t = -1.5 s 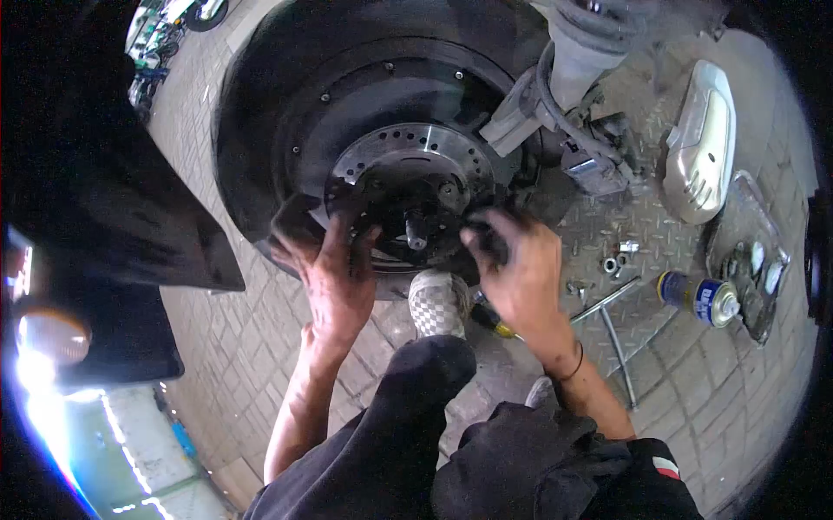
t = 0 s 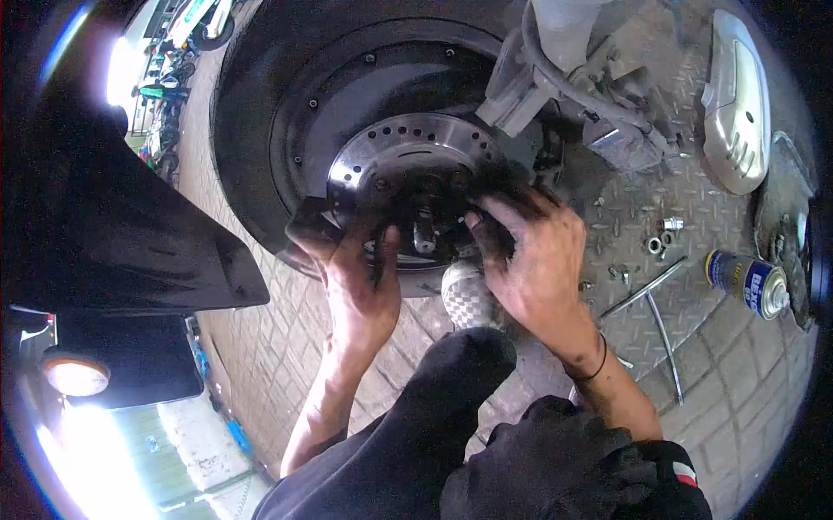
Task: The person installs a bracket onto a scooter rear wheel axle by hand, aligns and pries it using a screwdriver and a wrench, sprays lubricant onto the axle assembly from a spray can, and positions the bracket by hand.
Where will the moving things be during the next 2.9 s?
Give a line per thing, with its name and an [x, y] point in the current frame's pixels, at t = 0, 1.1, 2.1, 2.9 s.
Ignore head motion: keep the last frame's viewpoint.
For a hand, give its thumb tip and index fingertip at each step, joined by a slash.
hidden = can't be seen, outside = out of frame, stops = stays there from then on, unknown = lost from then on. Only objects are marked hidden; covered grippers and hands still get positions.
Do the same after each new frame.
left hand: [388, 239]/[376, 204] [387, 226]/[378, 199] [392, 221]/[377, 193] [375, 223]/[328, 198]
right hand: [477, 229]/[485, 200] [475, 216]/[480, 194] [471, 217]/[465, 188] [466, 224]/[470, 191]

